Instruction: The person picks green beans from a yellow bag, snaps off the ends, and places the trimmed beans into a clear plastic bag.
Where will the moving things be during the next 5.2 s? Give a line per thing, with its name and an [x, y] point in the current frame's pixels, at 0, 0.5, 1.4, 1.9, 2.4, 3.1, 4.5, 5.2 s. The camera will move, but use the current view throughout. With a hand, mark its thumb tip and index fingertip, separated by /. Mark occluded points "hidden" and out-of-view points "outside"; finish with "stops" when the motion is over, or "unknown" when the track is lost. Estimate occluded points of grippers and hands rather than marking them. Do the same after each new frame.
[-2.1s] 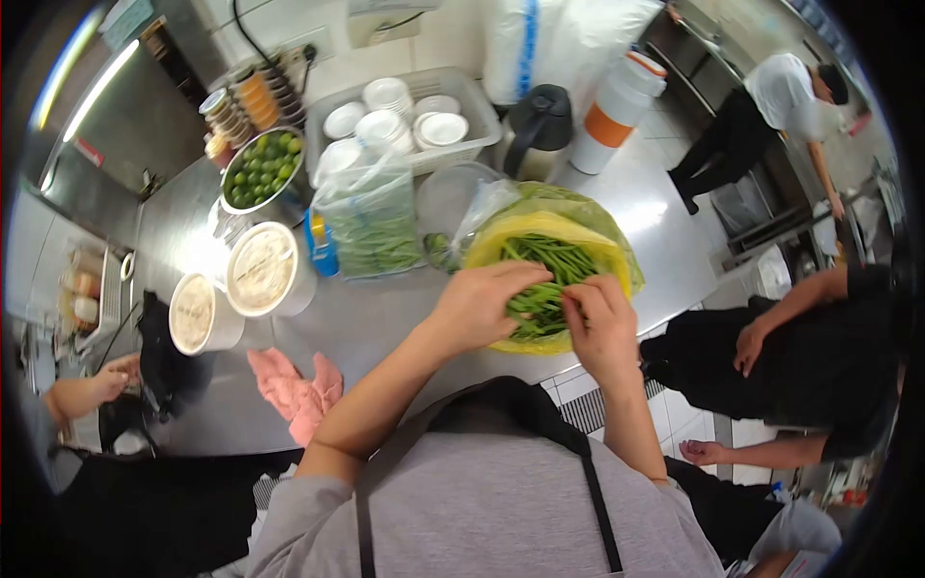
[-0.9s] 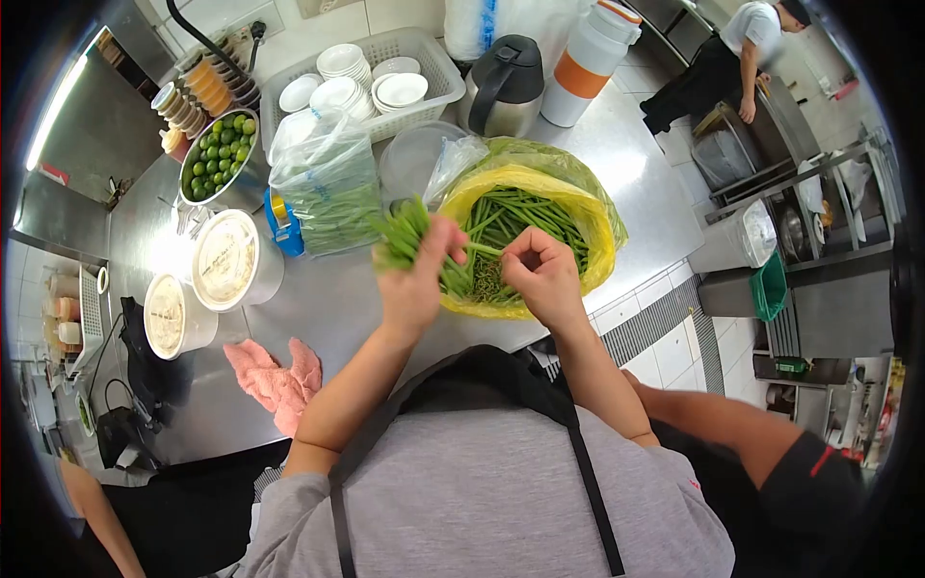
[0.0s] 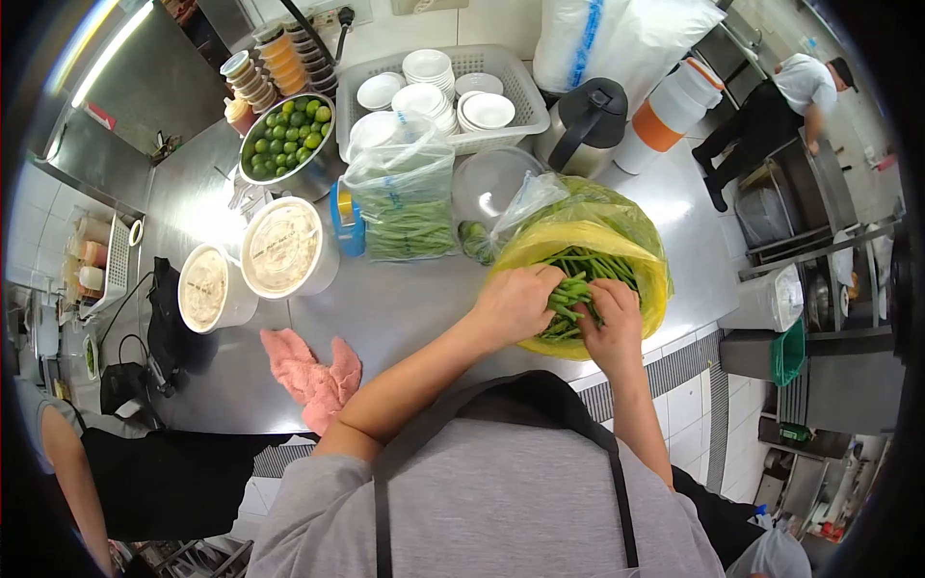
bunch of green beans: [561, 296] [560, 297] [517, 269] [457, 262] [499, 266] [564, 296] [402, 240] hidden
clear plastic bag of trimmed beans: [405, 199] [405, 199] [405, 199] [405, 199] [405, 199] [405, 198] [412, 230] [407, 178]
left hand: [543, 308]/[559, 278] [547, 303]/[560, 279] [550, 259]/[548, 254] [466, 230]/[476, 227] [519, 255]/[518, 241] [369, 174]/[365, 166] [363, 256]/[374, 203] [361, 152]/[358, 132]
right hand: [582, 312]/[584, 289] [609, 306]/[608, 295] [598, 309]/[606, 284] [625, 294]/[626, 287] [544, 266]/[534, 231] [582, 256]/[570, 274] [420, 249]/[432, 237] [439, 157]/[439, 153]

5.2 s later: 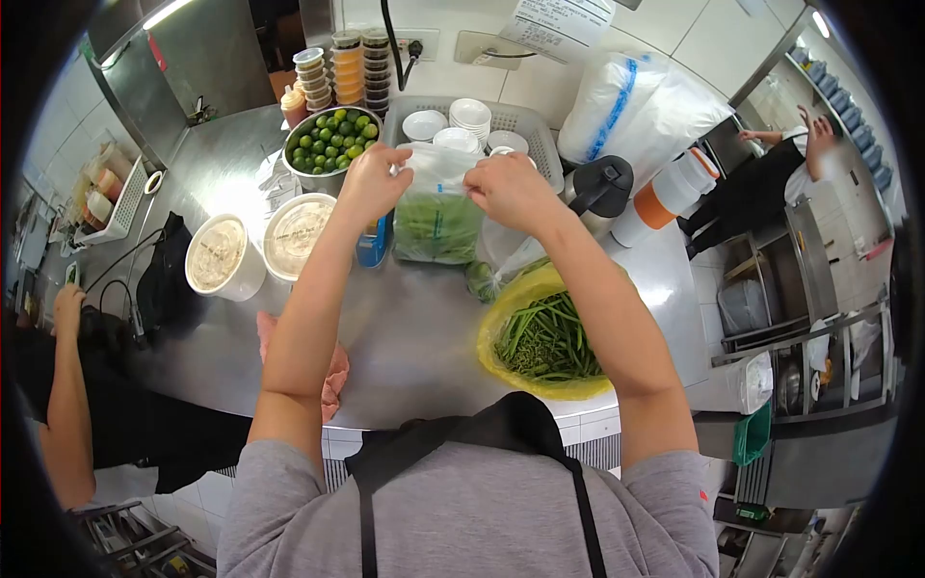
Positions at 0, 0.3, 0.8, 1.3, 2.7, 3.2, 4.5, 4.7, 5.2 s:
small bunch of green beans: hidden hidden hidden hidden [537, 351] [512, 313] [508, 322] [466, 315] [522, 341]
left hand: [409, 172]/[408, 154] [415, 183]/[407, 158] [482, 310]/[492, 295] [528, 378]/[530, 371] [527, 357]/[528, 349] [504, 296]/[510, 297] [488, 299]/[504, 304] [472, 289]/[484, 286] [544, 346]/[547, 333]
right hand: [474, 193]/[473, 190] [507, 176]/[513, 173] [588, 321]/[583, 314] [579, 351]/[589, 354] [565, 357]/[566, 355] [551, 347]/[553, 340] [543, 378]/[544, 376] [555, 326]/[558, 325] [569, 342]/[567, 336]

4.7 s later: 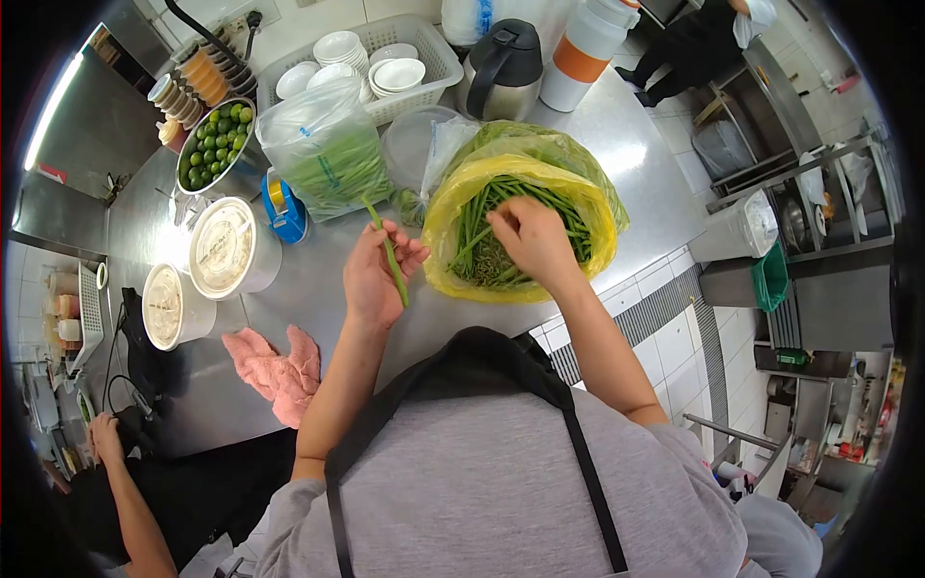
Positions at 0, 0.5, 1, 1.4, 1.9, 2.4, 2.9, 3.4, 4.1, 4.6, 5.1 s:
small bunch of green beans: [387, 251] [458, 256] [431, 242] [437, 235] [403, 229] [479, 242] [430, 213] [423, 222] [416, 242] [351, 233] [511, 259]
left hand: [381, 221]/[395, 212] [486, 252]/[485, 236] [447, 228]/[454, 231] [451, 224]/[459, 225] [420, 206]/[436, 214] [487, 253]/[486, 237] [461, 205]/[463, 201] [447, 205]/[449, 215] [419, 215]/[437, 220] [347, 204]/[358, 201] [500, 263]/[524, 239]
right hand: [498, 223]/[503, 221] [512, 239]/[507, 231] [514, 244]/[513, 230] [491, 257]/[489, 254] [501, 246]/[504, 243] [532, 242]/[528, 233] [512, 247]/[511, 234] [500, 263]/[496, 253] [493, 263]/[491, 260] [468, 259]/[484, 260] [569, 256]/[572, 236]

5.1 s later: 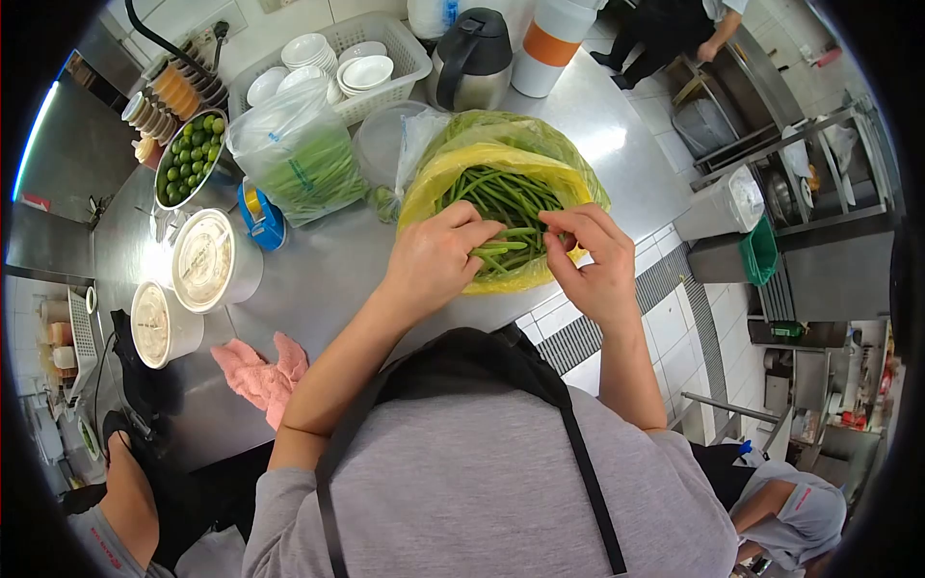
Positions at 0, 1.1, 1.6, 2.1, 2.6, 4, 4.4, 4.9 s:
small bunch of green beans: [488, 249] [389, 225] [377, 227] [419, 237] [437, 249] [421, 222] [406, 222] [397, 239]
left hand: [478, 254]/[500, 227] [409, 199]/[424, 195] [401, 214]/[417, 222] [441, 232]/[440, 236] [458, 260]/[451, 252] [460, 218]/[445, 222] [420, 202]/[428, 211] [433, 237]/[423, 260]
right hand: [547, 240]/[548, 220] [528, 211]/[514, 210] [444, 228]/[465, 229] [455, 243]/[469, 250] [516, 217]/[513, 204] [463, 277]/[468, 276] [476, 294]/[480, 286] [462, 218]/[467, 211]

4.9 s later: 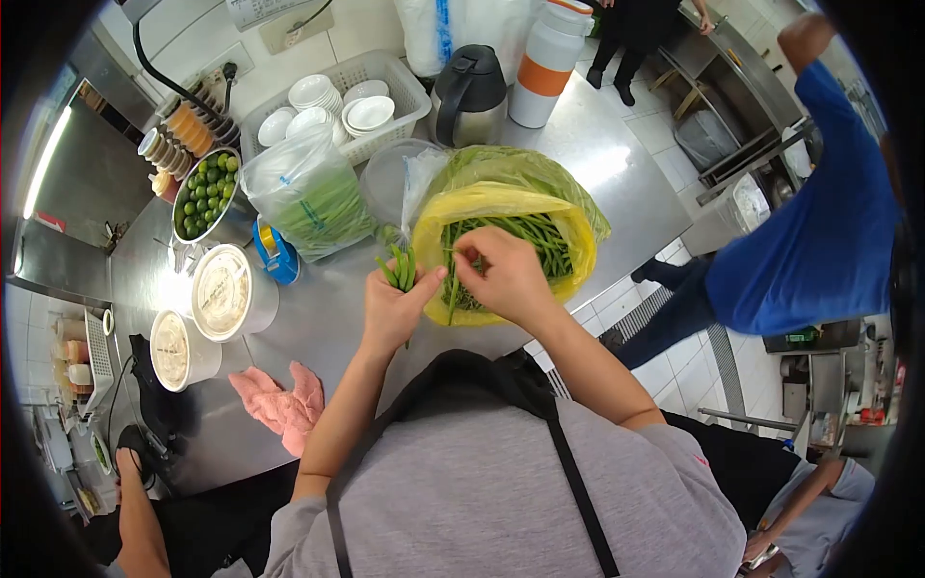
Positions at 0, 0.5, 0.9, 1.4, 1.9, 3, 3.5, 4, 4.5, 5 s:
small bunch of green beans: [402, 275] [467, 285] [390, 260] [341, 249] [424, 283] [460, 267] [404, 243] [325, 271] [462, 261] [475, 254]
left hand: [436, 272]/[427, 294] [465, 289]/[469, 271] [408, 233]/[424, 235] [344, 215]/[359, 219] [444, 280]/[439, 295] [464, 265]/[459, 253] [428, 230]/[435, 227] [302, 241]/[318, 246] [478, 272]/[469, 263] [474, 263]/[466, 252]
right hand: [462, 254]/[466, 247] [507, 265]/[501, 255] [493, 266]/[491, 251] [466, 319]/[475, 316] [457, 302]/[470, 307] [510, 247]/[499, 244] [475, 276]/[475, 273] [453, 249]/[465, 251] [478, 257]/[481, 266] [508, 262]/[507, 252]

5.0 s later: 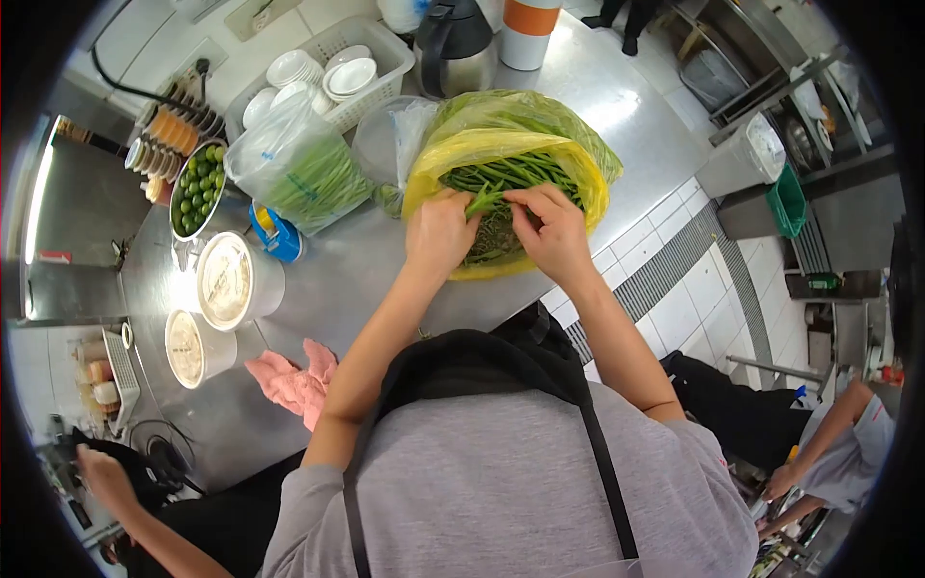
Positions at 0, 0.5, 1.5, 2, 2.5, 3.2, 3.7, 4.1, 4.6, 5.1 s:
small bunch of green beans: [478, 204] [471, 205] [354, 218] [479, 229] [387, 215] [365, 219] [455, 212] [406, 200] [344, 213] [411, 217]
left hand: [478, 213]/[469, 202] [489, 214]/[475, 201] [336, 188]/[348, 185] [489, 220]/[487, 205] [392, 173]/[403, 197] [363, 180]/[377, 200] [469, 221]/[461, 212] [448, 192]/[446, 194] [361, 184]/[361, 181] [455, 208]/[451, 197]
right hand: [514, 207]/[511, 197] [521, 186]/[520, 185] [467, 263]/[480, 256] [522, 221]/[528, 215] [496, 219]/[486, 204] [469, 201]/[453, 193] [491, 213]/[492, 202] [492, 196]/[489, 179] [555, 160]/[545, 166] [527, 206]/[533, 207]

